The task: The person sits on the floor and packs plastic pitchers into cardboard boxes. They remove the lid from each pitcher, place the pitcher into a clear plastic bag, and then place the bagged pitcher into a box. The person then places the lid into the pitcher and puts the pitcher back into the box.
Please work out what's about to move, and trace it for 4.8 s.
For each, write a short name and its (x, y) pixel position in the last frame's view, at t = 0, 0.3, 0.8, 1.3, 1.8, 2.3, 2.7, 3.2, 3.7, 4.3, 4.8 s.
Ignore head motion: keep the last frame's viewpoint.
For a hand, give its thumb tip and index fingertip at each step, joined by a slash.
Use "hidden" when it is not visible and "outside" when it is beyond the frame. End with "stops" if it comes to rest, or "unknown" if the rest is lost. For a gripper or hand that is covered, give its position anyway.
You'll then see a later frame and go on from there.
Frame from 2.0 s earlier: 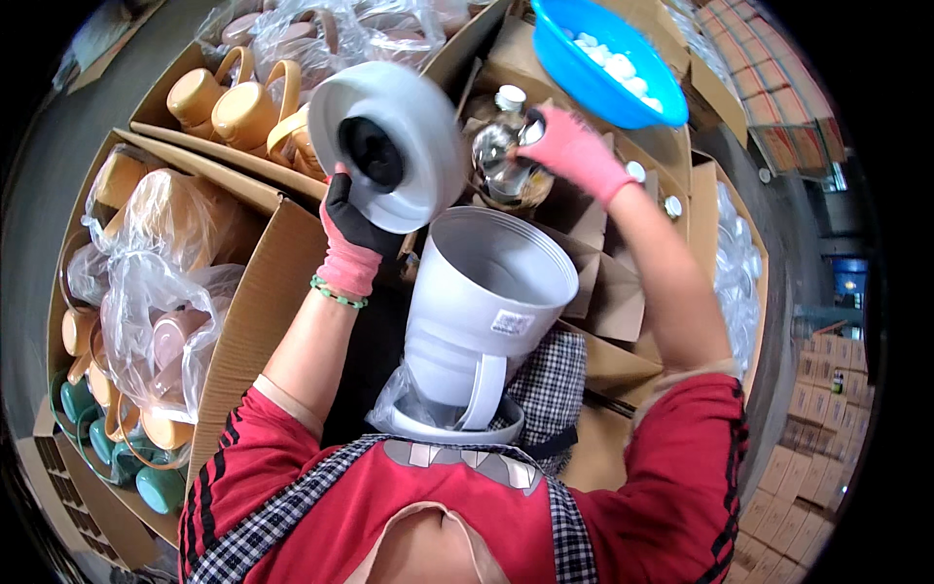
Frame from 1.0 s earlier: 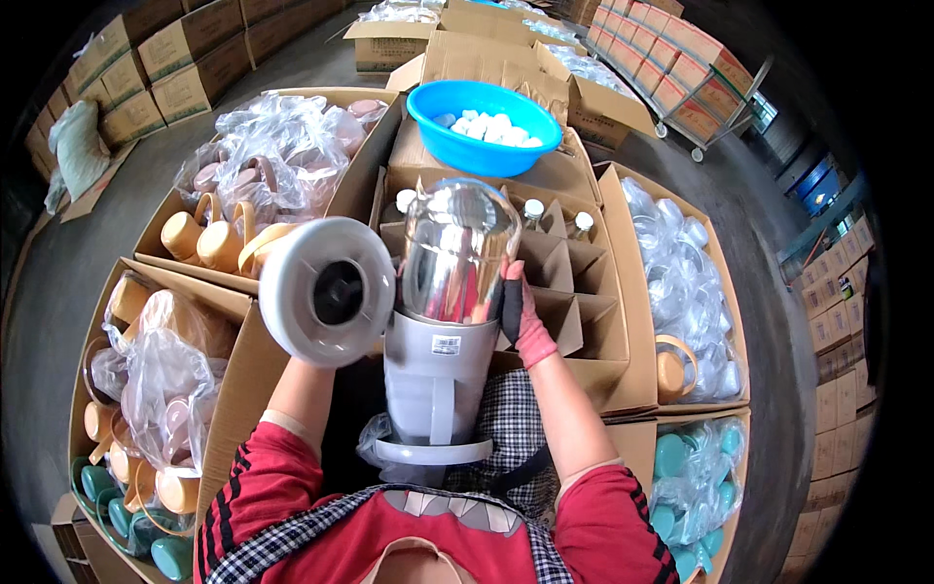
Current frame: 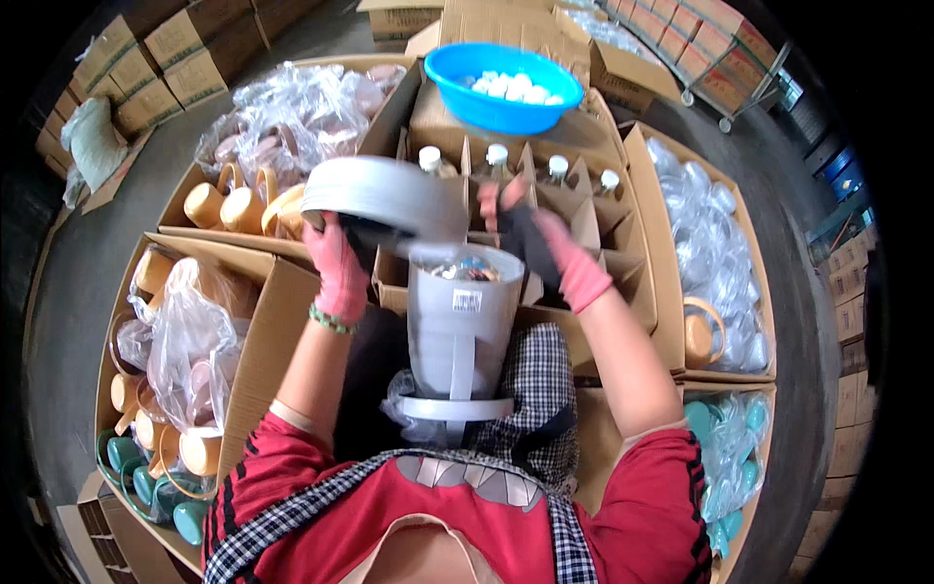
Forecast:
gray plastic pitcher body: (463, 333) (463, 333) (463, 333) (463, 333) (463, 333) (444, 333) (444, 336) (456, 340) (471, 355) (458, 362) (464, 350)
gray round lid with black center: (385, 200) (468, 210) (461, 249) (465, 254) (457, 251) (446, 258) (446, 261) (479, 257) (506, 259) (507, 304) (489, 284)
left hand: (349, 209)/(346, 184) (422, 224)/(417, 165) (428, 254)/(430, 212) (421, 220)/(435, 223) (413, 220)/(423, 224) (407, 225)/(422, 229) (401, 231)/(413, 229) (461, 253)/(449, 250) (485, 265)/(469, 261) (433, 244)/(461, 263) (426, 236)/(454, 246)
right hand: (510, 200)/(479, 204) (539, 163)/(502, 180) (513, 221)/(495, 231) (529, 214)/(499, 223) (535, 218)/(513, 217) (511, 233)/(485, 237) (504, 239)/(488, 246) (526, 222)/(499, 239) (516, 218)/(490, 227) (500, 319)/(508, 296) (458, 283)/(473, 269)

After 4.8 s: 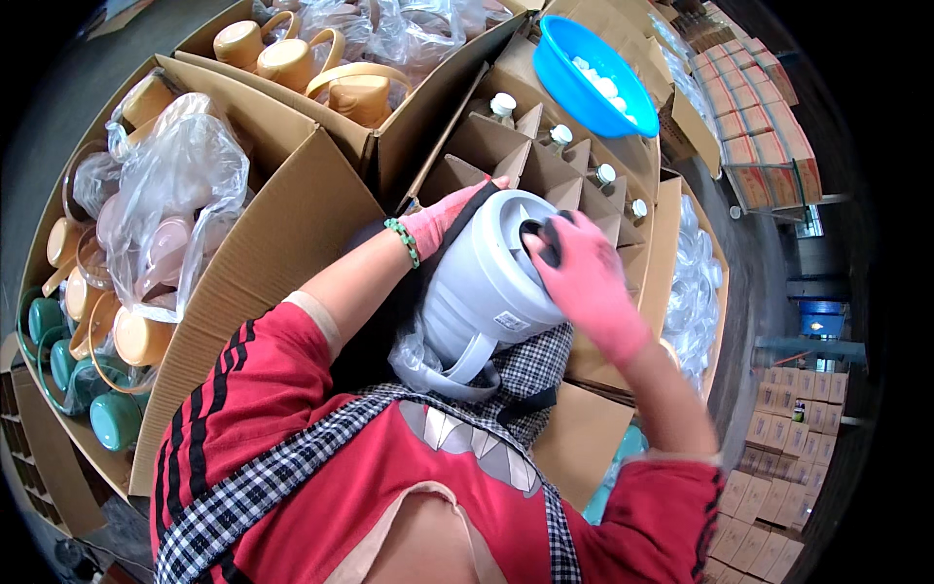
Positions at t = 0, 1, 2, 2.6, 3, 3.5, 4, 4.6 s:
gray plastic pitcher body: (474, 299) (556, 316) (458, 282) (458, 282) (458, 282) (524, 294) (541, 235) (563, 157)
gray round lid with black center: (525, 248) (670, 280) (505, 203) (505, 203) (505, 203) hidden hidden hidden
clear plastic bag: (416, 365) (372, 257) (490, 300) (495, 152) (466, 213) (558, 201) (533, 343) (465, 241)
left hand: (496, 177)/(517, 200) (286, 187)/(292, 179) (430, 236)/(446, 190) (440, 166)/(467, 170) (407, 314)/(403, 296) (356, 324)/(356, 329) (450, 388)/(432, 191) (180, 236)/(166, 231)
right hand: (542, 246)/(555, 238) (604, 379)/(583, 370) (571, 433)/(553, 402) (563, 289)/(552, 283) (540, 328)/(534, 303) (574, 317)/(579, 294) (601, 344)/(618, 309) (668, 215)/(670, 193)

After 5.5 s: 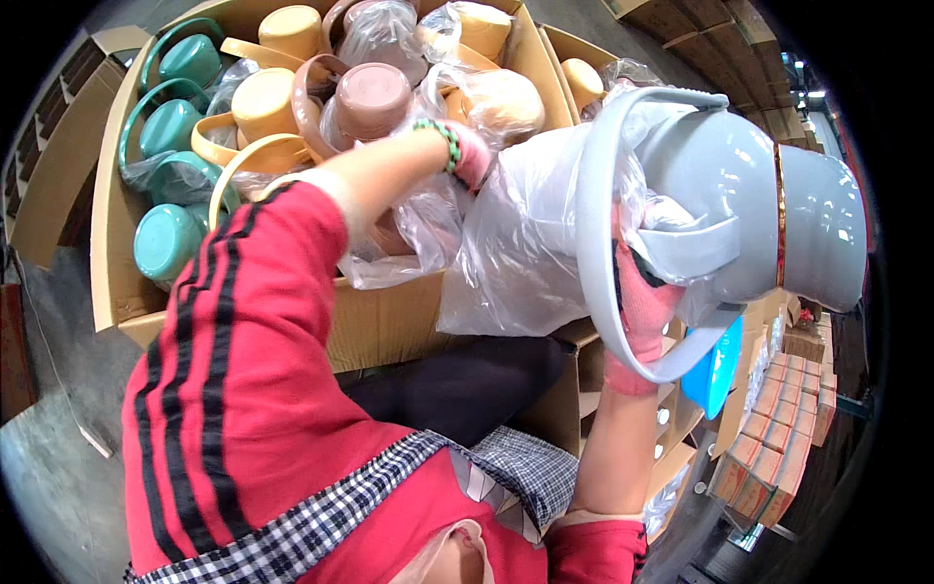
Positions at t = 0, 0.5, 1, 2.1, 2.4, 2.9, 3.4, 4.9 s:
gray plastic pitcher body: (657, 219) (582, 195) (562, 199) (540, 201) (533, 209) (543, 213) stops
clear plastic bag: (525, 241) (533, 197) (522, 198) (517, 207) (508, 220) (513, 234) (513, 234) hidden
orange plastic pitcher body: (496, 109) (512, 91) (496, 108) (503, 106) (503, 106) (503, 106) (507, 92) (575, 399)
clear plastic bag: (482, 109) (501, 80) (495, 93) (488, 102) (488, 102) (488, 102) (501, 94) (584, 401)
left hand: (479, 187)/(477, 181) (491, 128)/(503, 106) (485, 128)/(460, 80) (474, 195)/(498, 181) (471, 162)/(496, 148) (458, 111)/(442, 113) (498, 82)/(505, 84) (541, 366)/(548, 311)
right hand: (588, 224)/(625, 207) (501, 188)/(514, 181) (549, 192)/(494, 200) (607, 233)/(607, 233) (596, 245)/(589, 238) (539, 379)/(558, 354) (492, 415)/(520, 390) (492, 467)/(566, 452)

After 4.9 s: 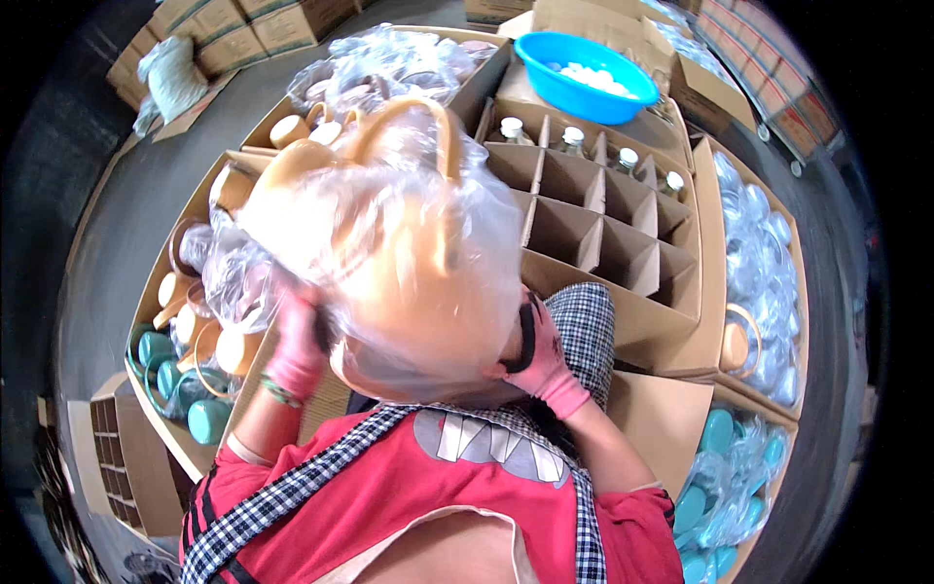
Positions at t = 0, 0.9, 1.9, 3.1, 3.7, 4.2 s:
orange plastic pitcher body: (401, 255) (547, 278) (536, 271) (527, 265) (518, 267) (581, 267)
clear plastic bag: (401, 248) (501, 330) (490, 333) (503, 318) (501, 321) (472, 344)
orange cup-shaped cap: (285, 182) (655, 165) (656, 201) (649, 206) (605, 185) hidden
left hand: (309, 278)/(309, 252) (466, 364)/(474, 325) (472, 356)/(485, 324) (478, 320)/(481, 296) (475, 308)/(480, 275) (420, 322)/(432, 297)
right hand: (484, 368)/(521, 286) (785, 222)/(757, 186) (660, 275)/(671, 139) (651, 202)/(681, 183) (584, 202)/(602, 136) (689, 224)/(697, 171)

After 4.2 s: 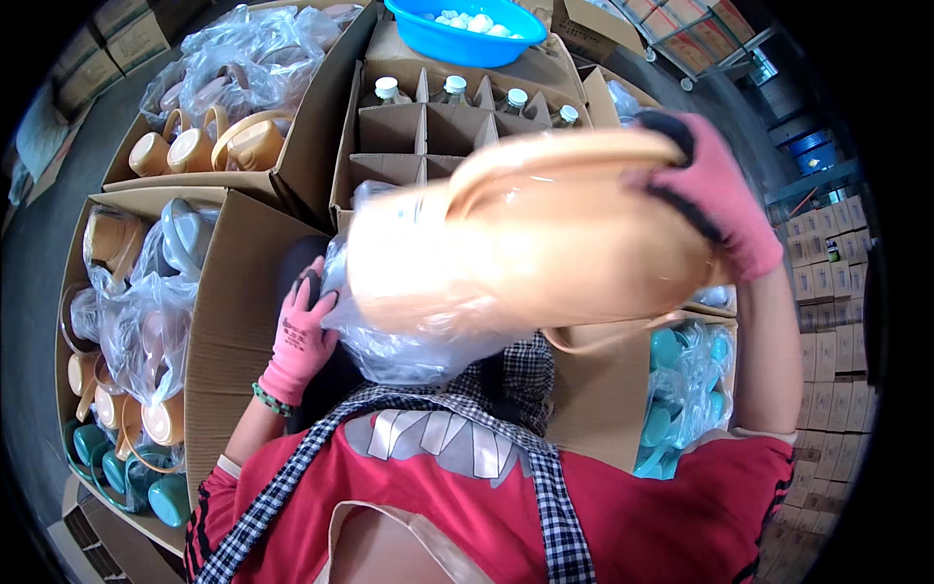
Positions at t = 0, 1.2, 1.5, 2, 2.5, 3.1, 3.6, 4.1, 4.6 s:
orange plastic pitcher body: (533, 248) (419, 263) (416, 260) (414, 257) (399, 256) (430, 261) (423, 268) stops
orange round lid with black center: (368, 266) (438, 157) (445, 154) (458, 161) (456, 159) (469, 153) (477, 137) (466, 59) (428, 53)
clear plastic bag: (401, 333) (291, 214) (295, 257) (263, 244) stops
left hand: (339, 326)/(344, 295) (327, 276)/(318, 240) (230, 206)/(232, 186) (385, 147)/(393, 121) (388, 164)/(403, 134) (450, 191)/(438, 135) (449, 203)/(446, 114) (441, 83)/(417, 49) (410, 81)/(392, 62)
right hand: (635, 179)/(636, 122) (429, 379)/(431, 358) (437, 375)/(438, 352) (524, 150)/(506, 147) (515, 168)/(517, 158) (536, 138)/(515, 137) (592, 130)/(538, 103) (473, 58)/(503, 53) (485, 45)/(444, 83)

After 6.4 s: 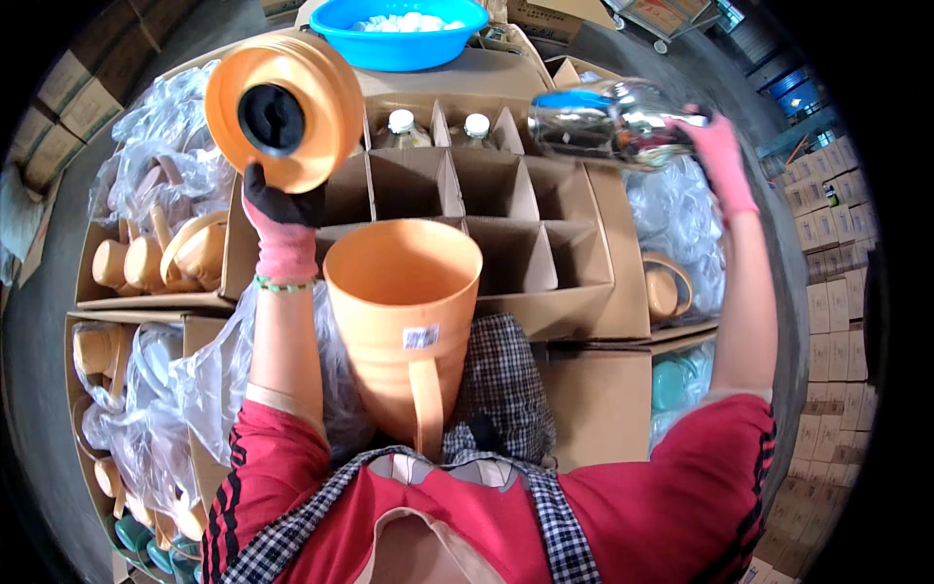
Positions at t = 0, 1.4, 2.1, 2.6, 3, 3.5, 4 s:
orange plastic pitcher body: (409, 336) (405, 354) (411, 381) (407, 374) (407, 374) (411, 371) (401, 371)
orange round lid with black center: (283, 112) (223, 337) (233, 351) (391, 217) (388, 260) (402, 261) (391, 259)
silver glass flask liner: (610, 124) (370, 254) (380, 302) (396, 308) hidden hidden hidden
left hand: (268, 155)/(275, 133) (212, 304)/(258, 249) (233, 298)/(286, 263) (338, 270)/(301, 168) (354, 301)/(324, 229) (359, 301)/(338, 241) (342, 238)/(345, 220)
right hand: (671, 120)/(688, 114) (433, 282)/(409, 211) (385, 321)/(398, 282) (508, 134)/(429, 147) (462, 209)/(427, 199) (456, 211)/(430, 208) (465, 199)/(422, 212)

